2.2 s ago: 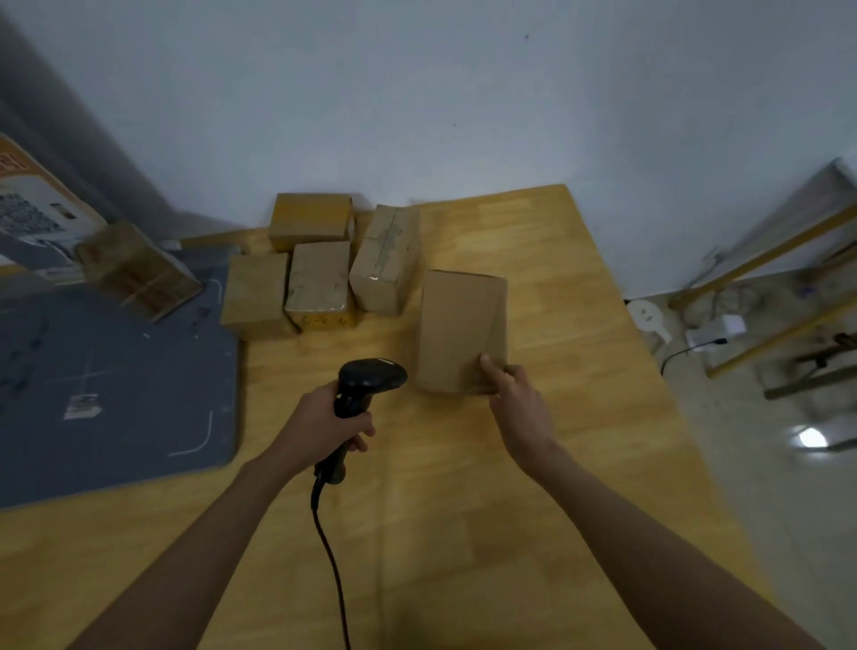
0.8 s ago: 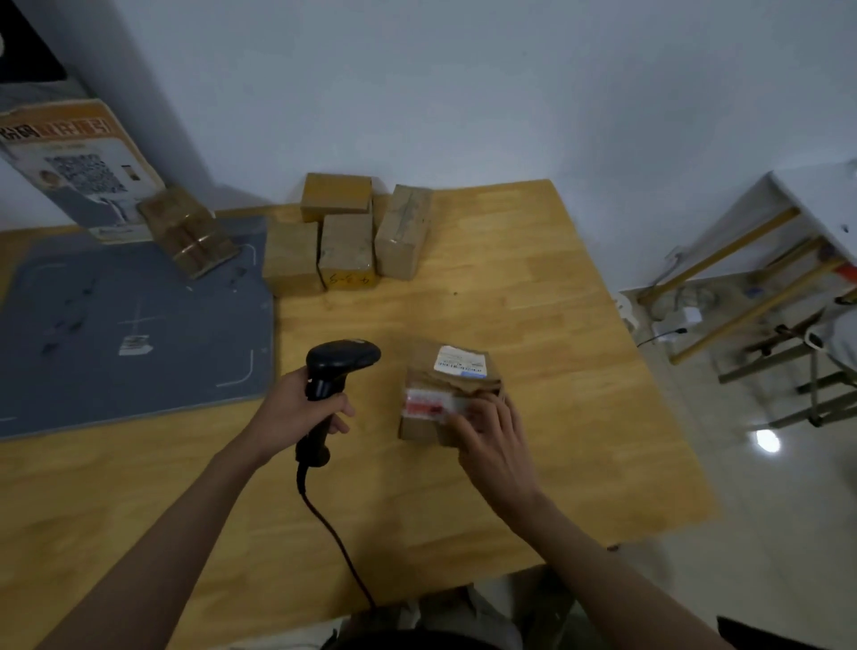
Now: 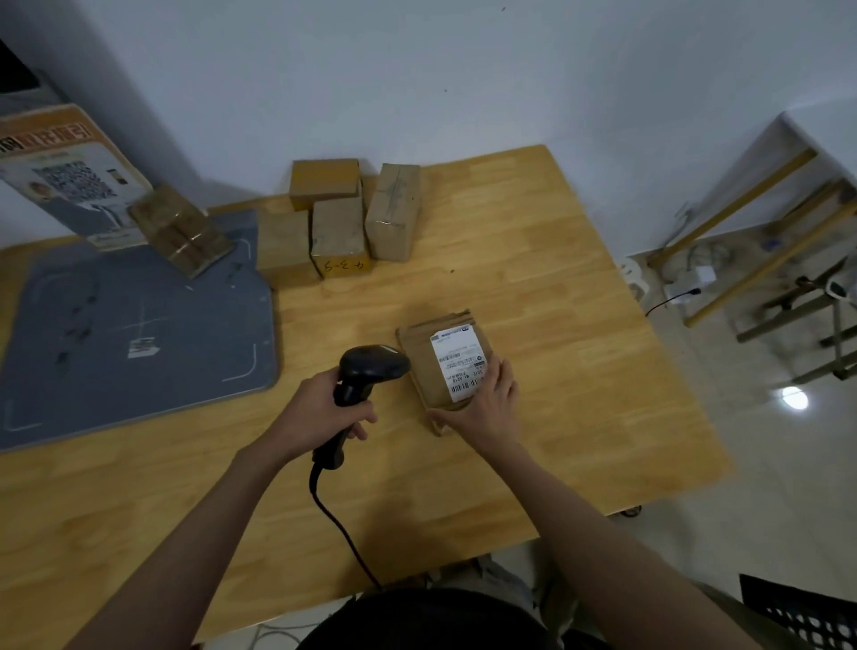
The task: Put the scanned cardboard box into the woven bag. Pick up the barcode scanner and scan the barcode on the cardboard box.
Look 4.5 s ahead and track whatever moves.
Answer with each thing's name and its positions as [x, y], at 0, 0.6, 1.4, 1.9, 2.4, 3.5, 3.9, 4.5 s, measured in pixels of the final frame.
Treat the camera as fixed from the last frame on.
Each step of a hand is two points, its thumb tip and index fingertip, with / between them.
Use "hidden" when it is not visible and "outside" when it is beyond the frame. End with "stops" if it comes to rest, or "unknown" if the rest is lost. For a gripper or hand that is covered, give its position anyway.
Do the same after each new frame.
black barcode scanner: [359, 379] [413, 393] [420, 403] [394, 397] [394, 465] outside outside outside
cardboard box with red-and-white tape: [446, 367] [466, 405] [475, 409] [462, 425] [469, 508] outside outside outside
left hand: [370, 411]/[369, 392] [404, 424]/[423, 388] [402, 431]/[426, 395] [391, 428]/[405, 400] [391, 500]/[394, 486] outside outside outside
right hand: [428, 413]/[501, 355] [513, 428]/[479, 338] [523, 425]/[476, 339] [501, 458]/[472, 360] [487, 551]/[512, 445] outside outside outside

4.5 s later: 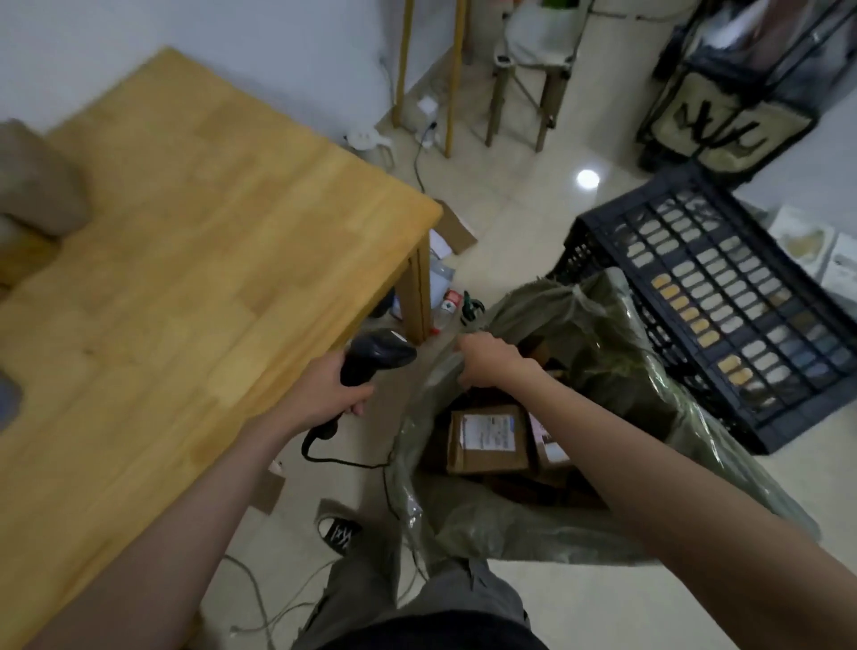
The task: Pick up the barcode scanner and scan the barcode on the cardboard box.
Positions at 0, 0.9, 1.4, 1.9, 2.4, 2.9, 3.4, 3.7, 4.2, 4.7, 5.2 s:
black barcode scanner: [367, 359] outside outside outside outside outside outside outside outside outside outside
small printed cardboard box: outside outside outside outside outside outside outside [56, 375] [126, 356] [142, 360] [28, 321]
left hand: [369, 390]/[370, 376] outside outside outside outside outside outside outside outside outside outside
right hand: [461, 378]/[454, 353] outside outside outside outside outside outside [0, 406]/outside [137, 375]/[70, 347] [107, 419]/[117, 329] [49, 354]/outside

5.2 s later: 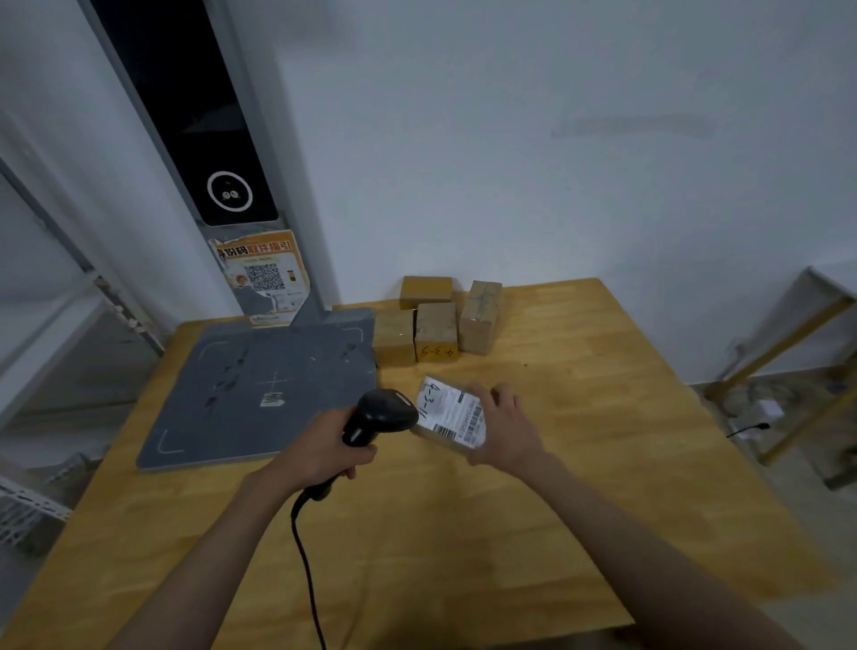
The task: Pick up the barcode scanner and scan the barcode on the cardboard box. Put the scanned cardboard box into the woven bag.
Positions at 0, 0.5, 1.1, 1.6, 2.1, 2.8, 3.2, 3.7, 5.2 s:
black barcode scanner: [374, 418] [397, 375] [400, 383] [392, 381] [414, 397] outside outside outside outside
small printed cardboard box: [450, 414] [443, 377] [449, 377] [453, 377] [477, 414] outside outside outside hidden
left hand: [373, 452]/[376, 432] [371, 404]/[393, 381] [375, 410]/[397, 390] [362, 409]/[385, 390] [391, 424]/[402, 414] outside outside outside outside
right hand: [467, 461]/[472, 387] [475, 410]/[457, 331] [467, 411]/[453, 332] [481, 413]/[464, 331] [492, 456]/[511, 371] outside outside outside outside

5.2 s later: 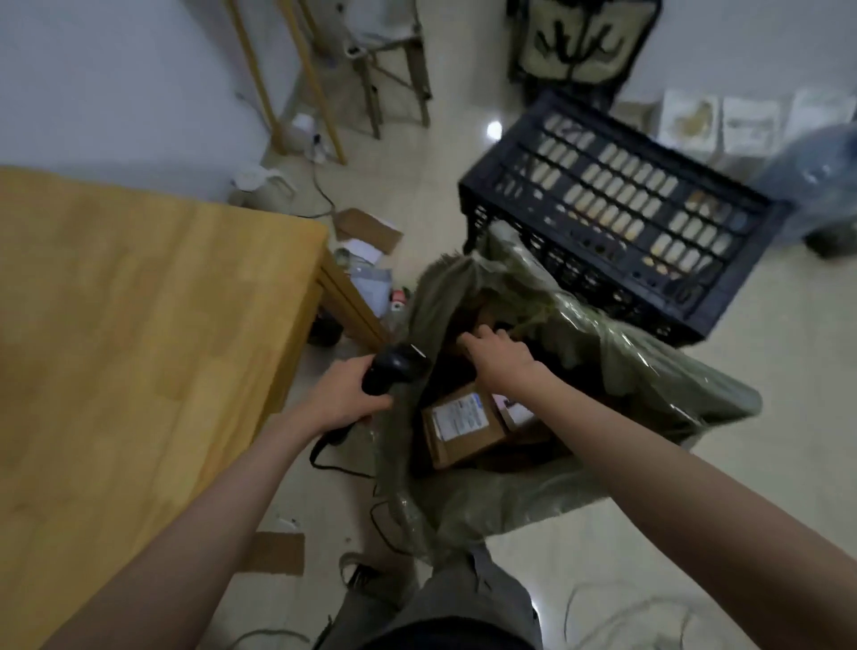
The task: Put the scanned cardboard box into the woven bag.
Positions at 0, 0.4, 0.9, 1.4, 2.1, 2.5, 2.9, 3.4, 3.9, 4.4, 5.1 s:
black barcode scanner: [388, 370] [125, 429] outside outside outside outside outside outside outside outside outside
long taped cardboard box: outside outside outside outside outside outside [13, 384] [67, 474] [92, 487] [107, 469] [114, 441]
left hand: [390, 401]/[389, 381] [144, 464]/[136, 441] outside outside outside outside outside outside outside outside outside
right hand: [478, 376]/[465, 339] [270, 365]/[265, 330] outside outside outside outside outside [49, 543]/outside [38, 519]/[44, 486] [46, 578]/[30, 495] [53, 475]/[34, 440]

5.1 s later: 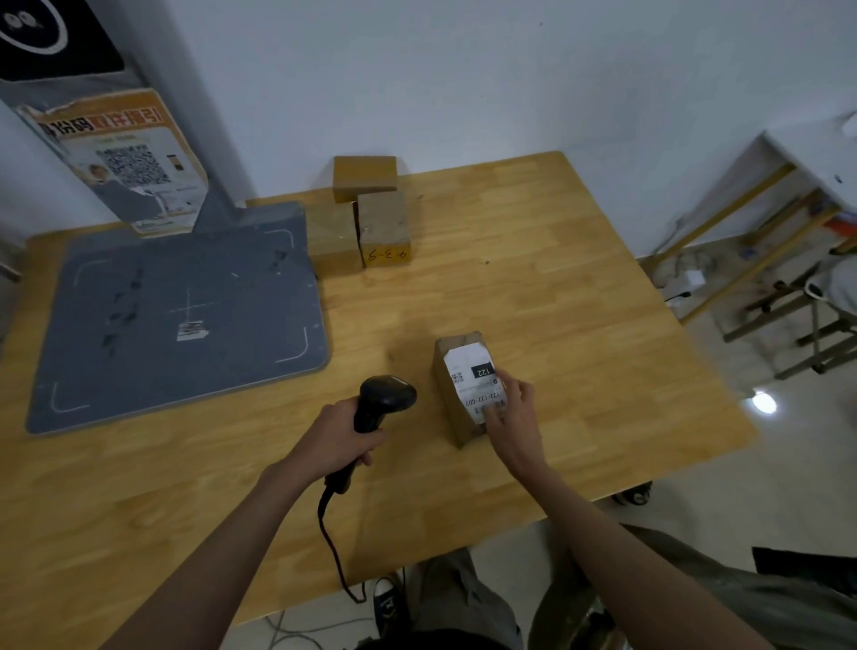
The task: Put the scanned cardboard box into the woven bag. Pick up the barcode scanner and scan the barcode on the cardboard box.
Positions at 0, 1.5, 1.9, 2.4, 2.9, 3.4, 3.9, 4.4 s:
black barcode scanner: [375, 406] [396, 423] [388, 444] [381, 505] [551, 578] outside outside outside
long taped cardboard box: [470, 386] [448, 425] [447, 450] [452, 552] outside outside outside outside
left hand: [379, 434]/[381, 420] [373, 453]/[392, 436] [369, 485]/[385, 449] [352, 547]/[378, 519] [514, 616]/[547, 586] outside outside outside
right hand: [486, 404]/[497, 370] [459, 434]/[442, 372] [459, 451]/[442, 380] [466, 505]/[452, 423] [578, 612]/[608, 536] outside outside outside

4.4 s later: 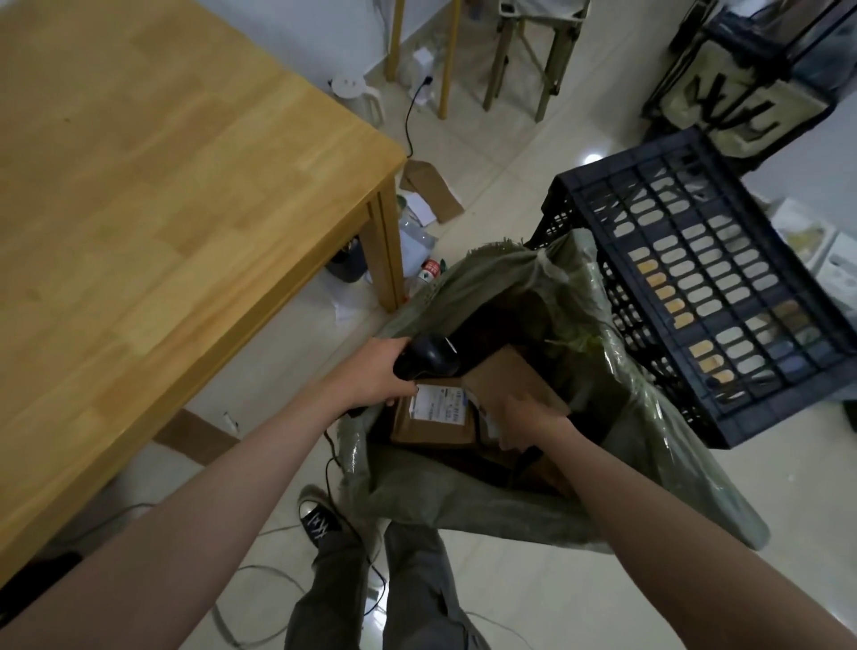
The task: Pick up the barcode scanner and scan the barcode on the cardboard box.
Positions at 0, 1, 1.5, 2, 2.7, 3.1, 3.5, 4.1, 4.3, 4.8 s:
black barcode scanner: [423, 358] outside outside outside outside outside outside outside outside outside
long taped cardboard box: [512, 391] [455, 555] hidden hidden hidden hidden hidden hidden hidden hidden
left hand: [413, 388]/[419, 370] outside outside outside outside outside outside outside outside outside
right hand: [502, 445]/[505, 406] [102, 263]/[109, 191] outside outside outside outside outside outside outside outside

